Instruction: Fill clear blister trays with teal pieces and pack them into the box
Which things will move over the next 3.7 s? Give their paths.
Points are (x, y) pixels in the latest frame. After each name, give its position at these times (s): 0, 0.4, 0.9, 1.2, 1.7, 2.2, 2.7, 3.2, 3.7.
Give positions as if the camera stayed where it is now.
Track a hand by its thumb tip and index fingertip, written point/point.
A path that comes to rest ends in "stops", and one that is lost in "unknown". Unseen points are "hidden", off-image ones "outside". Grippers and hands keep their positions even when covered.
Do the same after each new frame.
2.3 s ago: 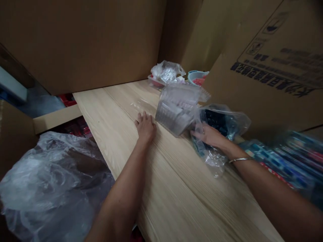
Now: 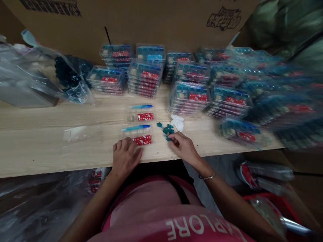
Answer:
small teal piece: (168, 138) (162, 147) (171, 138) (178, 141) (186, 139) (189, 138) (187, 141) (177, 146) (146, 168)
left hand: (140, 149)/(136, 146) (163, 150)/(160, 145) (167, 138)/(168, 139) (167, 136)/(169, 137) (173, 138)/(180, 134) (177, 139)/(182, 142) (185, 144)/(184, 139) (182, 148)/(177, 144) (151, 175)/(145, 171)
right hand: (171, 142)/(168, 140) (165, 150)/(167, 149) (169, 141)/(169, 136) (182, 145)/(181, 141) (189, 138)/(188, 135) (189, 139)/(186, 136) (189, 141)/(187, 138) (178, 148)/(178, 147) (152, 167)/(154, 171)

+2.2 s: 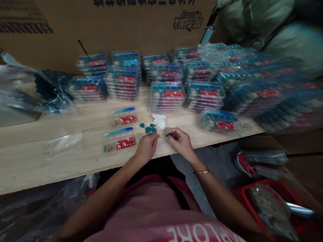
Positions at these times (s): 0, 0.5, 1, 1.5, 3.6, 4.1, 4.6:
clear blister tray: (64, 143) (64, 143) (64, 143) (64, 143) (64, 143) (64, 143) (71, 150)
small teal piece: (169, 135) (164, 138) (155, 144) (123, 168) (132, 155) (104, 163) (81, 148)
left hand: (157, 138)/(162, 140) (163, 141)/(163, 137) (156, 145)/(154, 142) (123, 175)/(121, 172) (127, 148)/(127, 143) (72, 159)/(74, 158) (76, 161)/(75, 161)
right hand: (169, 136)/(167, 133) (165, 138)/(165, 135) (156, 146)/(157, 145) (128, 167)/(129, 171) (129, 158)/(134, 152) (102, 165)/(107, 162) (83, 148)/(80, 151)

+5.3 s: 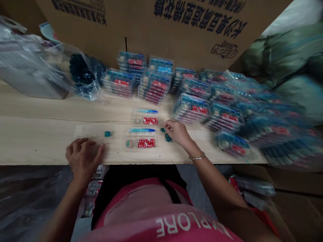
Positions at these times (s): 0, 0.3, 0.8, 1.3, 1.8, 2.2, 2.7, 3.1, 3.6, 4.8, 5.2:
clear blister tray: (95, 132) (97, 136) (97, 136) (97, 136) (97, 136) (97, 136) (92, 139) (89, 138) (94, 134) stops
small teal piece: (163, 130) (163, 132) (151, 149) (135, 159) (112, 165) (99, 151) (99, 137) stops
small teal piece: hidden hidden hidden hidden hidden hidden hidden hidden (169, 139) (146, 158) (148, 158)
left hand: (103, 145)/(95, 145) (139, 143)/(137, 142) (152, 153)/(150, 144) (129, 165)/(136, 154) (109, 171)/(110, 172) (94, 148)/(100, 152) (93, 145)/(96, 145) (92, 145)/(93, 143) (152, 146)/(154, 146) (149, 160)/(148, 156) (151, 160)/(147, 163)
right hand: (164, 128)/(161, 128) (164, 135)/(158, 132) (154, 149)/(153, 146) (138, 158)/(138, 158) (115, 165)/(120, 164) (103, 151)/(100, 150) (101, 138)/(101, 140) (98, 139)/(96, 138) (172, 143)/(168, 141) (148, 160)/(150, 160) (150, 163)/(148, 157)

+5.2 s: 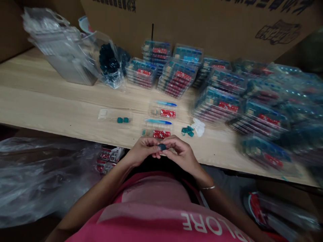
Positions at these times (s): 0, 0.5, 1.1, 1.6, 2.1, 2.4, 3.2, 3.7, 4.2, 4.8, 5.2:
clear blister tray: (116, 117) (116, 117) (116, 117) (105, 123) (115, 119) stops
small teal piece: (162, 147) (139, 138) (116, 129) (112, 122) (115, 119) stops
small teal piece: hidden hidden hidden hidden (183, 130) (187, 129) (152, 142) (82, 120) (93, 120) (106, 117) (107, 121)
left hand: (165, 148)/(160, 152) (147, 145)/(151, 135) (110, 131)/(107, 121) (105, 127)/(105, 127) (132, 128)/(130, 124) (184, 136)/(183, 131) (154, 140)/(150, 140) (80, 117)/(78, 117) (89, 117)/(88, 119) (101, 121)/(102, 115) (106, 123)/(109, 117)
right hand: (163, 151)/(162, 146) (146, 141)/(150, 143) (115, 129)/(116, 128) (112, 125)/(110, 125) (190, 132)/(184, 130) (189, 133)/(186, 128) (184, 135)/(182, 138) (115, 54)/(114, 57) (87, 118)/(87, 117) (106, 121)/(102, 116) (95, 53)/(99, 59)

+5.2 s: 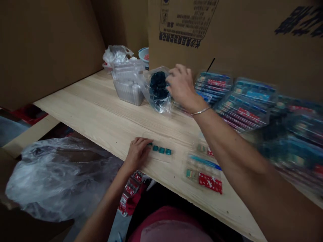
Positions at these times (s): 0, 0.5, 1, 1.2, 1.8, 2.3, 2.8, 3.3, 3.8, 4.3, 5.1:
small teal piece: hidden hidden hidden hidden (259, 189) (243, 210) (227, 209) (161, 180) (162, 152) (169, 169) (178, 191)
crumpled white paper scrap: (268, 183) (268, 183) (268, 183) (268, 183) (268, 183) (268, 183) (268, 177) (168, 101) (160, 98) stops
left hand: (149, 149)/(154, 143) (149, 149)/(150, 135) (148, 149)/(151, 140) (151, 150)/(153, 145) (156, 151)/(155, 141) (249, 214)/(247, 207) (231, 215)/(222, 197) (164, 187)/(160, 179) (165, 155)/(159, 150) (170, 173)/(166, 171) (174, 192)/(179, 192)
right hand: (162, 84)/(163, 89) (153, 141)/(148, 141) (153, 146)/(153, 147) (154, 150)/(153, 150) (268, 199)/(261, 195) (245, 217)/(246, 217) (258, 186)/(249, 182) (172, 89)/(170, 86) (163, 151)/(160, 152) (170, 173)/(166, 169) (184, 196)/(182, 192)

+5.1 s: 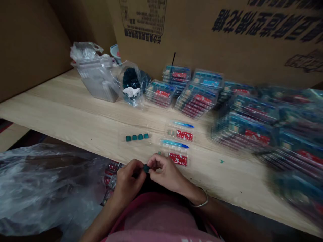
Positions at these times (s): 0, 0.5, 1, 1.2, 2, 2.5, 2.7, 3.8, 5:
clear blister tray: (135, 136) (135, 136) (135, 136) (135, 136) (135, 136) (135, 136) (135, 136) (135, 136) (127, 167)
small teal piece: (146, 136) (146, 136) (146, 136) (146, 136) (146, 136) (146, 136) (146, 136) (146, 136) (143, 165)
small teal piece: (140, 136) (140, 136) (140, 136) hidden hidden hidden hidden hidden (136, 166)
small teal piece: (134, 137) (134, 137) (134, 137) (134, 137) (134, 137) (134, 137) (134, 137) hidden (128, 167)
small teal piece: (128, 138) (128, 138) (128, 138) (128, 138) (128, 138) (128, 138) (128, 138) (128, 138) (120, 169)
small teal piece: (146, 169) (144, 169) (123, 164) (122, 140) (123, 143) (120, 146) (121, 148) (123, 148) (111, 170)
left hand: (143, 171)/(147, 170) (147, 168)/(148, 168) (121, 164)/(126, 164) (117, 148)/(119, 142) (120, 144)/(121, 139) (119, 148)/(121, 145) (120, 149)/(120, 147) (117, 148)/(121, 147) (111, 178)/(111, 184)
right hand: (152, 172)/(149, 169) (146, 172)/(149, 172) (126, 166)/(128, 167) (126, 144)/(125, 146) (126, 143)/(123, 142) (125, 143)/(123, 145) (124, 147)/(124, 149) (123, 149)/(123, 149) (140, 179)/(142, 182)

